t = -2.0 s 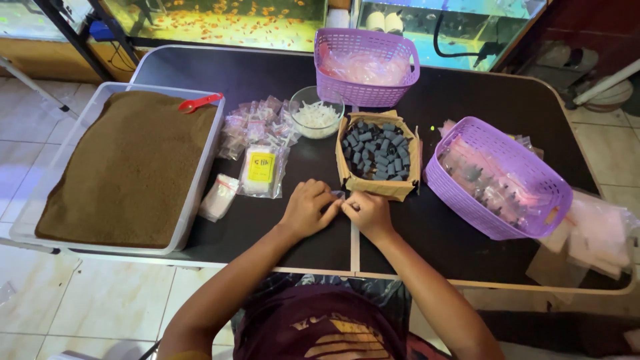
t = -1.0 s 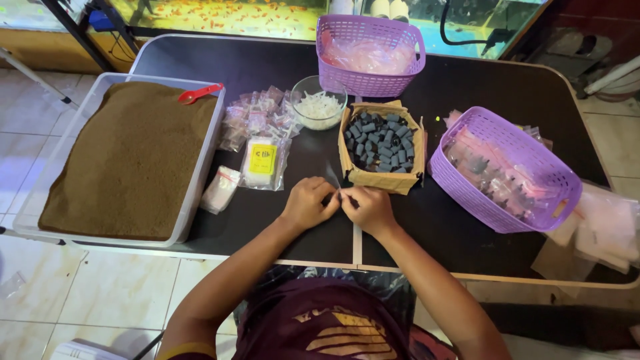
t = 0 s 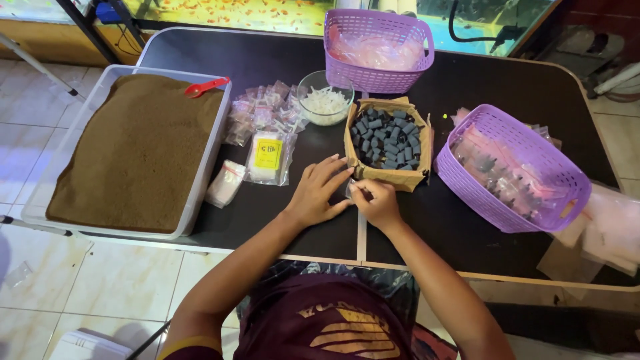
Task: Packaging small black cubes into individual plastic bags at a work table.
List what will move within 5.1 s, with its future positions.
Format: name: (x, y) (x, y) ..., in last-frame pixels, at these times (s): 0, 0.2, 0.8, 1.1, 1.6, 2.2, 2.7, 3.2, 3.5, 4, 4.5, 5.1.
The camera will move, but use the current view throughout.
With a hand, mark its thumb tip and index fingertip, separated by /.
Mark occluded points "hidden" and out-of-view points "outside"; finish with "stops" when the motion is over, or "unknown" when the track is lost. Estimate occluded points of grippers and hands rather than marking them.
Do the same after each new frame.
small clear zip bag: (351, 188) (351, 193) (342, 191) (338, 194) (336, 197) (348, 192) (339, 187) (336, 182) (337, 186) (339, 194) (338, 193) (335, 190)
left hand: (352, 199)/(352, 169) (355, 203)/(354, 177) (352, 203)/(350, 177) (351, 203)/(349, 185) (352, 207)/(345, 198) (356, 216)/(353, 182) (337, 188)/(335, 164) (327, 170)/(330, 166) (346, 204)/(339, 158) (348, 206)/(347, 183) stops
right hand: (353, 186)/(352, 189) (354, 186)/(356, 193) (348, 189)/(353, 189) (349, 192)/(344, 189) (346, 197)/(341, 194) (348, 196)/(347, 190) (349, 194)/(348, 183) (350, 193)/(349, 182) (347, 195)/(348, 185) (345, 199)/(344, 190) (348, 196)/(348, 191) (408, 162)/(404, 157)

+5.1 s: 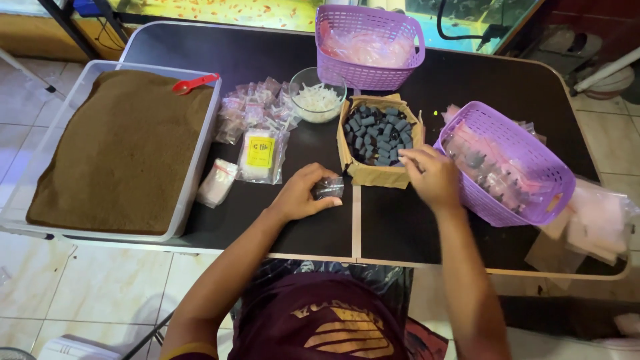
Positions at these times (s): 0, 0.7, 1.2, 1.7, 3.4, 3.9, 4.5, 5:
small black cube: hidden hidden (395, 153) (340, 184) (327, 183) stops
right hand: (401, 159)/(397, 153) (408, 166)/(396, 167) (399, 163)/(390, 156) (348, 185)/(341, 177) unknown

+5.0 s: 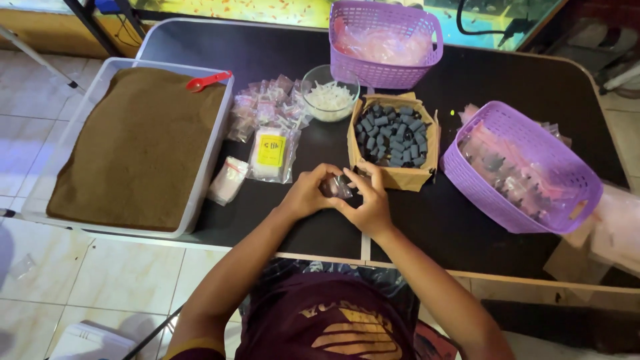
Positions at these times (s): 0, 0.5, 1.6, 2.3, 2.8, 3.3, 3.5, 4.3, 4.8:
small black cube: (335, 188) (326, 213) (340, 197) (343, 193) (338, 200) (336, 197) (340, 197) (338, 199) (338, 202)
left hand: (344, 207)/(339, 174) (345, 214)/(344, 174) (343, 187)/(344, 187) (343, 186)/(344, 182) (344, 194)/(345, 180) (345, 189)/(343, 178) stops
right hand: (329, 200)/(346, 169) (337, 192)/(336, 186) (345, 185)/(348, 179) (355, 177)/(356, 173) (347, 186)/(348, 178) (343, 186)/(345, 179) (345, 186)/(346, 180) stops

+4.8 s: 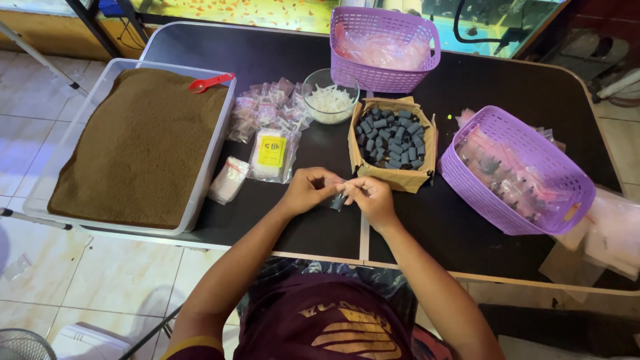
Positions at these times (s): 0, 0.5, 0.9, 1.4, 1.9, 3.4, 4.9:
small clear zip bag: (338, 197) (338, 196) (339, 192) (336, 187) (345, 175) (392, 168) hidden
small black cube: (337, 202) (337, 202) (339, 200) (336, 196) (344, 181) (393, 176) hidden
left hand: (344, 187)/(343, 179) (343, 189)/(342, 183) (340, 180)/(342, 181) (336, 175)/(338, 176) (343, 190)/(342, 169) stops
right hand: (349, 185)/(345, 184) (348, 186)/(344, 187) (350, 184)/(346, 183) (345, 186)/(345, 177) (344, 185)/(348, 177) (390, 175)/(401, 168) (379, 182)/(379, 185)

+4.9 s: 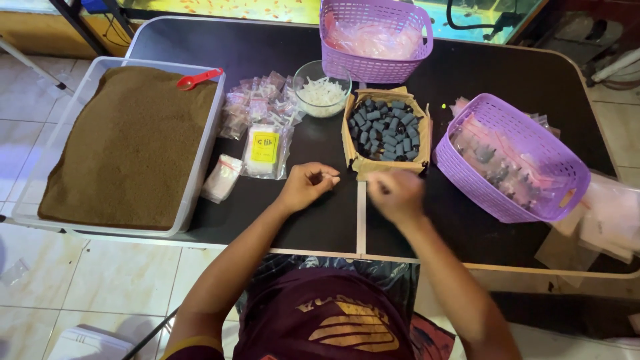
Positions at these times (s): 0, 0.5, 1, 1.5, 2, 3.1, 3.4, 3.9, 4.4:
small clear zip bag: hidden (225, 171) (225, 171) (230, 168) (338, 189) (349, 177) (350, 176) (347, 169) (347, 171)
left hand: (336, 181)/(338, 173) (290, 163)/(290, 157) (236, 178)/(233, 170) (227, 170)/(232, 173) (339, 183)/(342, 182) (354, 197)/(347, 190) (351, 192)/(349, 189) (350, 185)/(344, 177) (352, 189)/(345, 180)
right hand: (375, 174)/(375, 177) (349, 180)/(352, 185) (351, 179)/(354, 182) (353, 179)/(354, 181) (340, 184)/(340, 186) (341, 186)/(352, 191) (344, 182)/(353, 188) (350, 181)/(349, 180) (345, 187)/(348, 183)

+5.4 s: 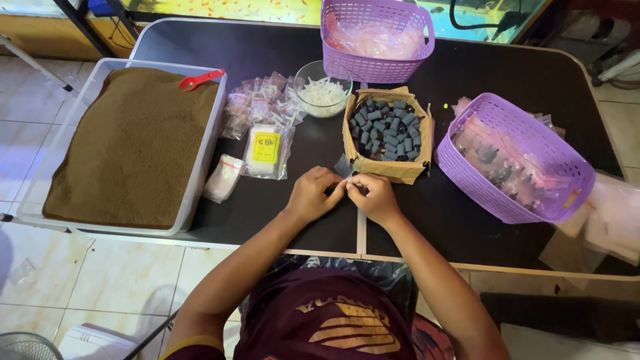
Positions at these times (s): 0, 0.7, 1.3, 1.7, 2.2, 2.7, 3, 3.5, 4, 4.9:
small clear zip bag: (344, 170) (341, 172) (352, 187) (351, 185) (348, 185) (344, 187) (343, 190) (338, 181) (340, 181) (344, 189)
left hand: (344, 183)/(341, 183) (344, 182)/(337, 185) (355, 200)/(355, 173) (348, 191)/(352, 177) (350, 200)/(348, 172) (354, 198)/(345, 173) (355, 201)/(346, 175) (346, 196)/(341, 160) (335, 174)/(334, 170) (357, 209)/(352, 169)

